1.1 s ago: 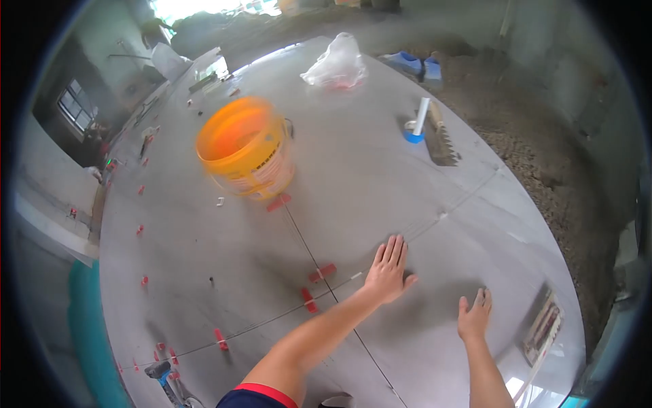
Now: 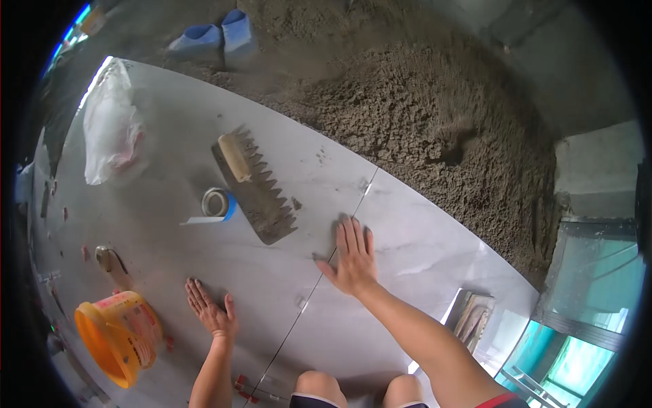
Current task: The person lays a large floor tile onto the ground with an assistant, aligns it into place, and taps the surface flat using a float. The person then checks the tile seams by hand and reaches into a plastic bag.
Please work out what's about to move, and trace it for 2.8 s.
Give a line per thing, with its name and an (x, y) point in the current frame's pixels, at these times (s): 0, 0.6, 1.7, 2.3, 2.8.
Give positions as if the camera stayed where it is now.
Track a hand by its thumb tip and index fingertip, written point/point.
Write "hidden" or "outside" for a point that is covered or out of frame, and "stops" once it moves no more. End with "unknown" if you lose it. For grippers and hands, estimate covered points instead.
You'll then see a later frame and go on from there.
white translucent plastic bag: (111, 128) (111, 128) (161, 220) (153, 254) (140, 255)
left hand: (227, 295)/(194, 281) (166, 245)/(145, 231) (153, 237)/(153, 217) (183, 262)/(180, 248) (150, 259)/(146, 253)
right hand: (324, 264)/(344, 228) (333, 246)/(340, 222) (329, 243)/(337, 217) (351, 281)/(355, 254) (385, 335)/(387, 320)

